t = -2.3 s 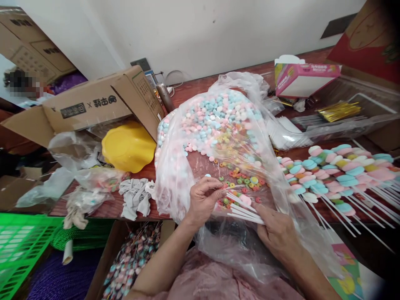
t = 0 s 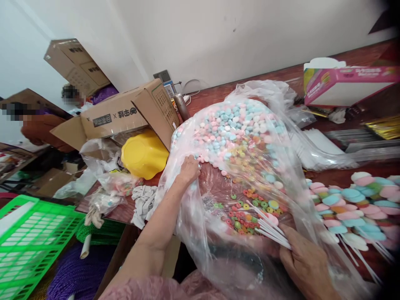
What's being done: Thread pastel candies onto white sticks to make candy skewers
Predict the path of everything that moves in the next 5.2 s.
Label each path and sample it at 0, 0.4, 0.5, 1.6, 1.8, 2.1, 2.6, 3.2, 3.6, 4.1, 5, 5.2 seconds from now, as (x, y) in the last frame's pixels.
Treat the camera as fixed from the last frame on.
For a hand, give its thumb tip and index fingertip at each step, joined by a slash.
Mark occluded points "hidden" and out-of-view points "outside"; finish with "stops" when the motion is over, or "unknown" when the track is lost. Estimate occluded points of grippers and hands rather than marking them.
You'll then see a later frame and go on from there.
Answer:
bundle of white sticks: (275, 233) (281, 236) (282, 241) (262, 249) (260, 247) (260, 243) (257, 244) (285, 232) (323, 228) (312, 230) (306, 233) (305, 232)
candy skewer with pink and blue candies: (272, 220) (273, 223) (273, 227) (249, 236) (247, 237) (249, 235) (248, 234) (270, 229) (293, 218) (288, 219) (285, 221) (284, 222)
blue round candy: hidden (218, 191) (223, 200) (225, 218) (225, 219) (225, 212) (231, 221) (259, 215) (287, 203) (280, 205) (276, 207) (275, 207)
left hand: (196, 168)/(199, 167) (222, 197)/(219, 186) (228, 208)/(224, 195) (229, 225)/(228, 220) (230, 227)/(228, 223) (230, 225)/(227, 210) (227, 227)/(236, 219) (247, 229)/(256, 214) (253, 203)/(264, 200) (232, 200)/(237, 200) (239, 203)/(242, 208) (240, 206)/(245, 212)
right hand: (285, 241)/(273, 225) (288, 245)/(272, 228) (287, 249)/(271, 230) (271, 260)/(253, 246) (259, 256)/(245, 249) (259, 253)/(246, 247) (259, 252)/(249, 254) (275, 240)/(265, 236) (294, 227)/(288, 236) (289, 231)/(282, 230) (287, 232)/(279, 226) (287, 233)/(278, 227)

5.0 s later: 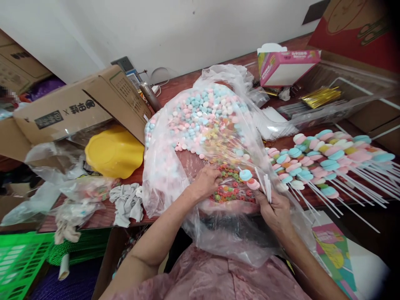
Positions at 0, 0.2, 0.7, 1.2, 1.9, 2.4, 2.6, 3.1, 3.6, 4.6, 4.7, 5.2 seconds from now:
bundle of white sticks: (267, 188) (267, 188) (254, 197) (241, 214) (248, 207) (251, 203) (254, 195) (257, 190) (255, 191) (252, 194) (251, 194) (244, 205)
candy skewer with pink and blue candies: (253, 184) (252, 185) (244, 190) (235, 206) (234, 200) (238, 198) (246, 188) (248, 185) (246, 186) (243, 187) (243, 187) (238, 194)
blue round candy: (246, 175) (245, 175) (234, 184) (223, 200) (228, 192) (237, 192) (239, 182) (242, 179) (240, 180) (237, 181) (237, 181) (228, 189)
yellow-green candy ring: hidden hidden (216, 181) (213, 199) (219, 191) (232, 190) (235, 181) (237, 177) (235, 178) (233, 180) (233, 180) (221, 188)
pink round candy: hidden hidden hidden hidden hidden hidden hidden hidden (202, 168) (196, 171) (196, 173) (206, 183)
left hand: (217, 179)/(220, 183) (219, 182)/(223, 185) (220, 186)/(215, 180) (211, 199)/(214, 199) (214, 190)/(217, 191) (230, 191)/(235, 194) (216, 171)/(218, 174) (201, 159)/(203, 163) (194, 166)/(195, 173) (196, 171)/(196, 174) (197, 173)/(197, 176) (212, 190)/(207, 180)
right hand: (255, 192)/(249, 189) (255, 192)/(249, 190) (253, 199)/(243, 196) (254, 217)/(238, 209) (242, 210)/(232, 207) (243, 205)/(238, 206) (249, 198)/(243, 195) (252, 194)/(246, 194) (250, 194)/(244, 191) (253, 197)/(245, 192) (253, 197)/(244, 192) (252, 205)/(237, 195)

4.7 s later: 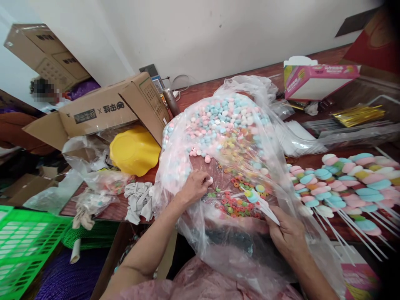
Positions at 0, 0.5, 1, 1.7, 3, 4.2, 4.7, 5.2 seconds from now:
bundle of white sticks: (269, 212) (261, 223) (259, 226) (258, 226) (246, 221) (357, 199) (330, 208) (307, 215)
candy skewer with pink and blue candies: (260, 203) (254, 210) (254, 214) (253, 215) (240, 213) (348, 194) hidden hidden
blue round candy: (253, 196) (243, 203) (243, 207) (243, 207) (232, 205) hidden hidden hidden
yellow-green candy ring: (248, 193) (236, 200) (236, 203) (236, 204) (227, 202) hidden hidden hidden
pink round candy: (209, 180) (223, 193) (223, 195) (222, 195) (219, 196) hidden hidden hidden
left hand: (210, 181)/(210, 184) (229, 202)/(223, 190) (229, 201)/(223, 191) (227, 201)/(221, 191) (218, 200)/(224, 199) (220, 197)/(224, 195) (207, 161)/(209, 165) (211, 157)/(212, 159)
right hand: (271, 216)/(261, 208) (270, 225)/(254, 211) (271, 230)/(254, 217) (270, 233)/(254, 221) (254, 229)/(241, 227) (361, 214)/(347, 207) unknown

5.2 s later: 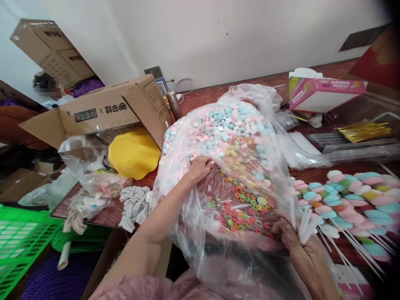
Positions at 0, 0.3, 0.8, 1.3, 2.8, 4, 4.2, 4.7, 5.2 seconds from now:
bundle of white sticks: (311, 234) (297, 237) (284, 234) (306, 237) (252, 232) (259, 241) (284, 232) (293, 225) (258, 222)
pink round candy: (210, 164) (210, 174) (210, 192) hidden (222, 214) (241, 219) (259, 226) (273, 216) (244, 213)
candy skewer with pink and white candies: hidden hidden hidden hidden (242, 222) (249, 231) (258, 224) (268, 214) (242, 211)
left hand: (212, 163)/(213, 166) (215, 182)/(216, 184) (206, 187)/(208, 189) (215, 195)/(216, 199) (226, 212)/(227, 209) (234, 228)/(248, 224) (244, 226)/(253, 213) (242, 203)/(246, 205) (228, 191)/(225, 187)

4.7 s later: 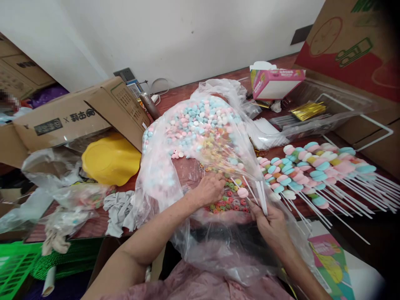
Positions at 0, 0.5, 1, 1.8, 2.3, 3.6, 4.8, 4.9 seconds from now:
bundle of white sticks: (262, 197) (235, 201) (224, 190) (224, 194) (229, 198) (241, 207) (278, 220) (276, 219)
pink round candy: (242, 193) (221, 194) (211, 188) (213, 191) (217, 193) (235, 198) (255, 200) (253, 199)
candy skewer with pink and white candies: (242, 193) (221, 194) (211, 188) (213, 191) (215, 193) (235, 198) (255, 199) (253, 198)
green candy ring: hidden (202, 178) (195, 174) (196, 179) hidden (231, 195) (253, 195) (251, 194)
left hand: (222, 188)/(226, 189) (204, 178)/(203, 176) (195, 175)/(195, 173) (196, 180)/(197, 179) (207, 195)/(212, 190) (187, 178)/(193, 172) (191, 176)/(194, 175) (191, 177)/(194, 177)
right hand: (251, 203)/(245, 206) (235, 205)/(227, 204) (221, 196)/(217, 199) (222, 199)/(218, 199) (224, 202)/(217, 201) (246, 209)/(236, 199) (252, 204)/(251, 206) (251, 205)/(250, 207)

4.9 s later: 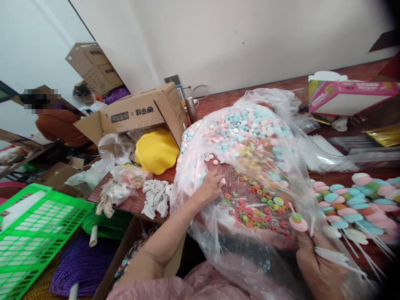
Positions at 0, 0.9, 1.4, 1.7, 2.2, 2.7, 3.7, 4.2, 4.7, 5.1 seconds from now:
bundle of white sticks: (334, 257) (265, 230) (262, 226) (262, 222) (262, 222) (264, 223) (338, 234) (333, 231) (329, 229) (322, 228)
pink round candy: (300, 224) (261, 218) hidden hidden hidden hidden (307, 221) (304, 219) stops
candy skewer with pink and white candies: (299, 223) (260, 217) (253, 215) (253, 212) (254, 213) (257, 218) (305, 219) (303, 217) (302, 216) (299, 216)
green candy ring: (297, 217) (255, 212) (248, 210) (249, 207) (249, 207) (266, 209) (303, 214) (301, 214) (300, 212) (297, 212)
pale pink-white round candy: (223, 182) (237, 194) (238, 191) (241, 191) (242, 197) (251, 209) (299, 206) (296, 205) (295, 204) (292, 204)
left hand: (223, 182)/(226, 182) (241, 200)/(235, 188) (238, 197)/(243, 193) (240, 197)/(242, 191) (242, 204)/(246, 194) (256, 216)/(264, 214) (236, 193)/(234, 196) (254, 198)/(260, 203) (255, 195)/(262, 198) (258, 198)/(261, 202)
right hand: (296, 230)/(293, 232) (280, 237)/(264, 222) (268, 231)/(254, 225) (261, 225)/(252, 224) (266, 229)/(255, 227) (266, 227)/(256, 230) (308, 233)/(308, 244) (306, 231)/(310, 247) (307, 230)/(311, 248) (306, 231)/(305, 244)

